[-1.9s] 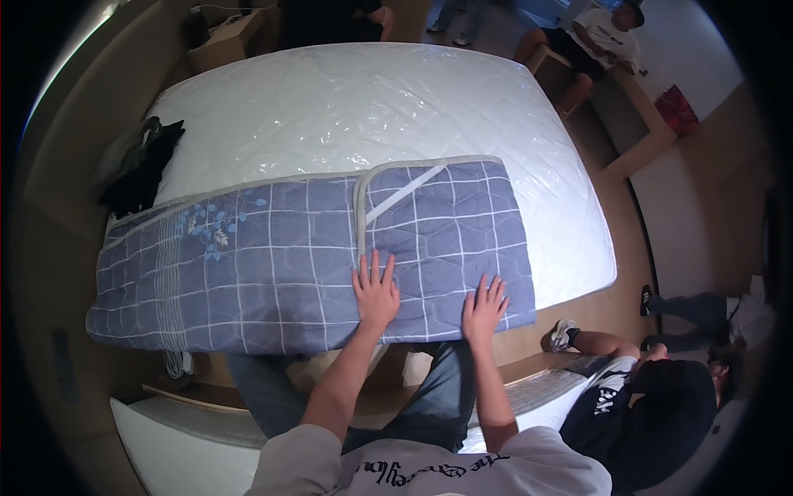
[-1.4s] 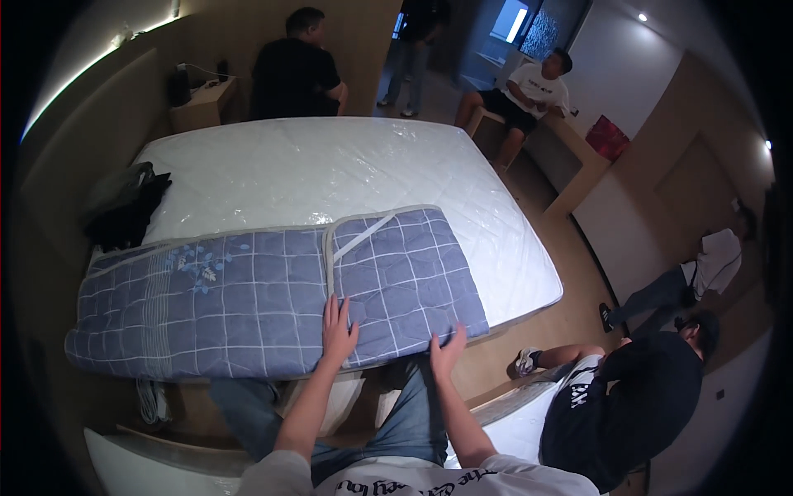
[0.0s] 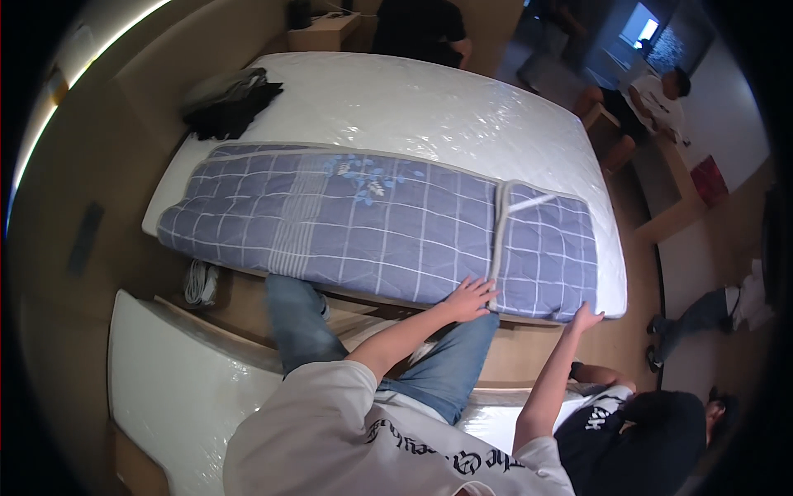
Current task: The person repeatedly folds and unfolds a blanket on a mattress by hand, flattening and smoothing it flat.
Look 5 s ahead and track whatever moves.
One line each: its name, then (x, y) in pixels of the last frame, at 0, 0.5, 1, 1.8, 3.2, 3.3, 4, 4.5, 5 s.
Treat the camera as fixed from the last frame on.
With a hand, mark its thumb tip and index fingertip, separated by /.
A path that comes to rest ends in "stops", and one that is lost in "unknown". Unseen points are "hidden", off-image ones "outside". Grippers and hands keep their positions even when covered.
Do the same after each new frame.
blue checkered quilted blanket: (396, 229) (349, 223) (327, 201) (342, 187) (369, 209) (383, 216) (412, 225) (413, 232) (420, 231)
left hand: (484, 312)/(496, 290) (295, 238)/(295, 225) (237, 155)/(242, 146) (252, 131)/(250, 123) (236, 154)/(225, 139) (292, 187)/(282, 165) (279, 239)/(287, 234) (267, 249)/(279, 243) (277, 252)/(285, 244)
right hand: (588, 300)/(594, 305) (464, 263)/(473, 246) (423, 155)/(420, 145) (414, 143)/(417, 139) (383, 274)/(397, 254) (387, 275)/(404, 254) (407, 234)/(405, 237) (394, 250)/(398, 252) (397, 260)/(400, 261)

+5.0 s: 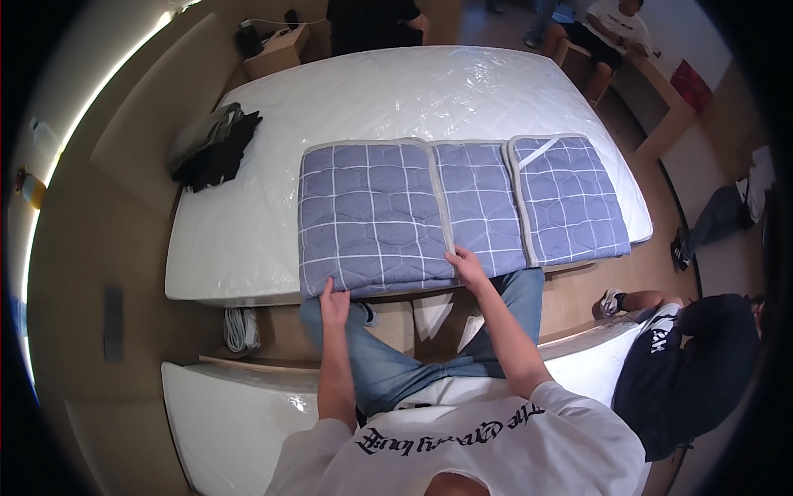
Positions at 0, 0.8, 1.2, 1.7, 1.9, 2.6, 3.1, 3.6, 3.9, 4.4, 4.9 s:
blue checkered quilted blanket: (458, 213) (471, 207) (472, 205) (463, 211) (470, 208) (463, 211) (485, 206) (512, 208) (512, 203) (508, 191) (493, 195)
left hand: (325, 277)/(329, 267) (299, 269)/(309, 255) (287, 269)/(299, 256) (317, 273)/(320, 267) (325, 279)/(330, 273) (315, 241)/(294, 240) (328, 223)/(301, 215) (451, 228)/(441, 210) (539, 180)/(533, 190) (522, 151)/(514, 136) (498, 264)/(489, 260)
right hand: (445, 248)/(446, 248) (445, 214)/(450, 221) (430, 192)/(435, 202) (424, 240)/(435, 215) (441, 235)/(451, 210) (454, 243)/(475, 228) (468, 239)/(475, 227) (553, 259)/(543, 265) (559, 249)/(556, 257) (539, 244)/(537, 250) (526, 251)/(524, 256)

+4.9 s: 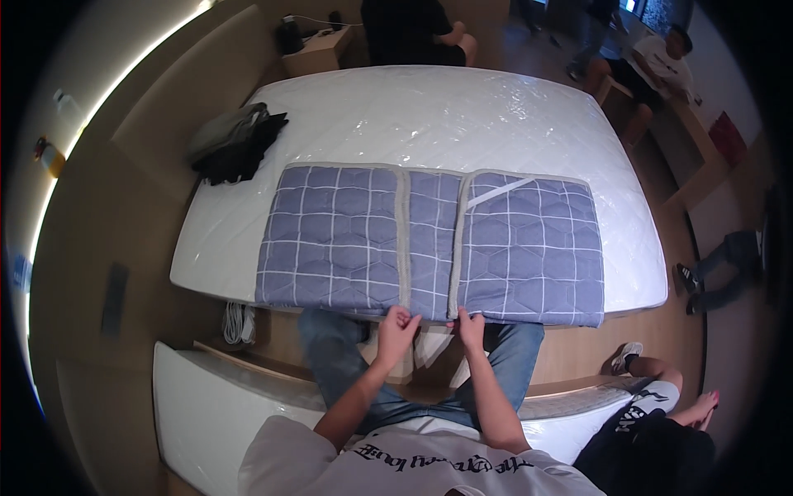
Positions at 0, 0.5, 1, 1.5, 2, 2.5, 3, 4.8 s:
blue checkered quilted blanket: (431, 244) (417, 259) (412, 264) (422, 259) stops
left hand: (415, 316)/(409, 311) (361, 296)/(367, 296) (359, 323)/(361, 327) (379, 329)/(387, 332) (386, 318)/(396, 328) (446, 304)/(445, 302) (445, 293)/(437, 288) (386, 324)/(387, 328)
right hand: (461, 307)/(460, 312) (431, 337)/(421, 347) (375, 242)/(390, 239) (399, 271)/(415, 256) (422, 300)/(420, 298) (471, 317)/(467, 322) (474, 321)/(469, 328) (460, 294)/(456, 291)

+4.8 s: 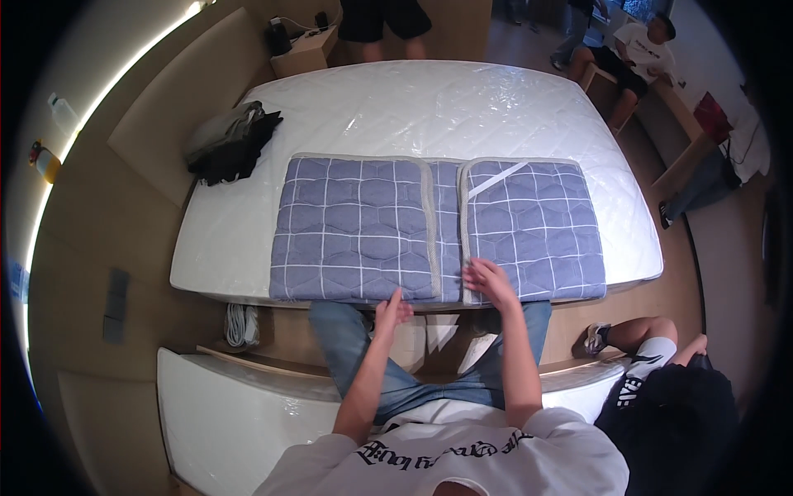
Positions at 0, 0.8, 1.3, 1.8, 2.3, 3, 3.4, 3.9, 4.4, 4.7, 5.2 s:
blue checkered quilted blanket: (444, 229) (464, 230) (456, 232) (414, 228) (326, 230) (347, 238) (353, 228) (377, 222) (373, 210) (367, 208) (374, 208)
left hand: (406, 295)/(407, 301) (453, 307)/(453, 280) (489, 288)/(484, 261) (414, 258)/(437, 250) (399, 303)/(409, 300) (277, 233)/(262, 229) (276, 248)/(269, 246) (307, 234)/(290, 218) (318, 215)/(300, 195) (320, 216)/(302, 198) unknown
right hand: (478, 262)/(473, 261) (587, 283)/(578, 287) (586, 281)/(583, 277) (479, 226)/(488, 210) (304, 301)/(288, 276) (430, 265)/(444, 251) (428, 268)/(440, 254) (460, 257)/(474, 239) (454, 160)/(458, 167) (419, 142)/(440, 156) (437, 160)/(456, 168)

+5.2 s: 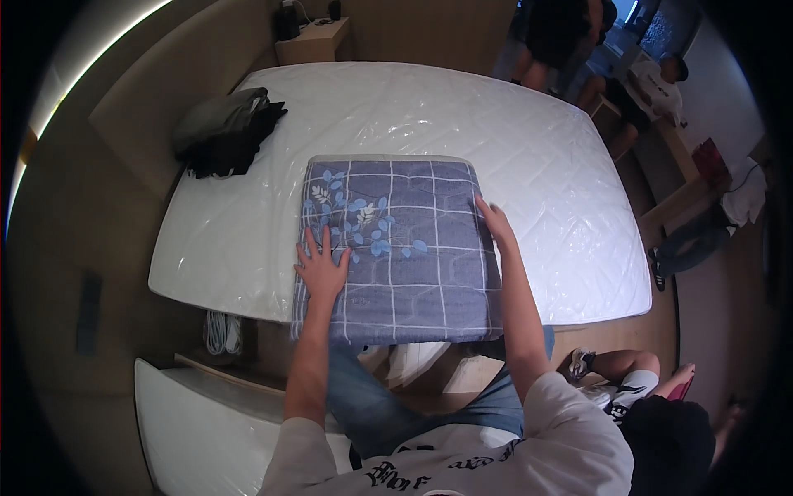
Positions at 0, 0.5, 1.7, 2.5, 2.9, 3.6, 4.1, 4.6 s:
blue checkered quilted blanket: (396, 248) (389, 263) (393, 282) (395, 283) (392, 281) (375, 291) (378, 290) (464, 325)
right hand: (475, 205)/(486, 211) (474, 328)/(491, 311) (481, 348)/(495, 323) (485, 365)/(493, 341) (478, 355)/(487, 335) (469, 360)/(478, 341) (457, 367)/(483, 332) (429, 387)/(494, 331)

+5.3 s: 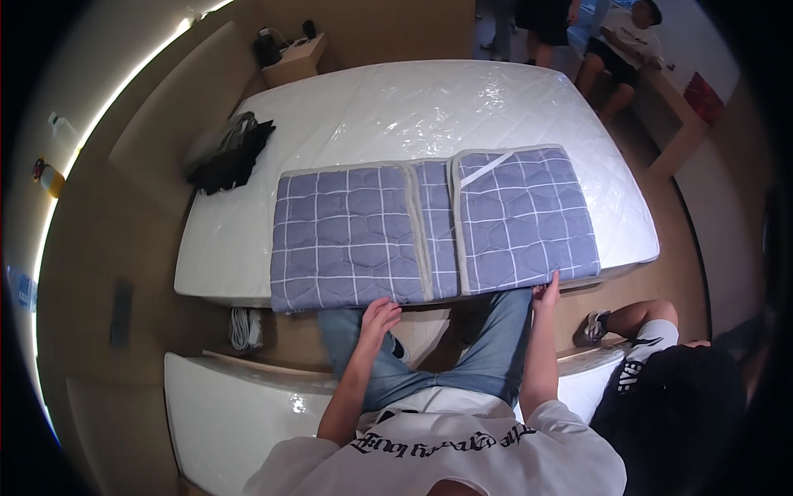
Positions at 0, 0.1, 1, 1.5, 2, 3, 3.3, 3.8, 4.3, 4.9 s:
blue checkered quilted blanket: (436, 229) (432, 226) (316, 244) (323, 251) (363, 234) (487, 197) (486, 201) (518, 194) (500, 191) (445, 204)
left hand: (391, 305)/(391, 298) (377, 305)/(381, 300) (162, 251)/(171, 228) (256, 305)/(242, 317) (246, 280)/(222, 286) (444, 236)/(429, 218) (447, 231)/(434, 213) (466, 192)/(459, 172) (457, 163)/(447, 147) (453, 254)/(451, 243)
right hand: (556, 268)/(549, 271) (552, 267)/(546, 270) (521, 275)/(524, 279) (518, 275)/(519, 280) (509, 275)/(504, 289) (667, 160)/(661, 157) (611, 189)/(622, 188) (585, 204)/(596, 196) (585, 208)/(596, 199) (593, 226)/(585, 224)

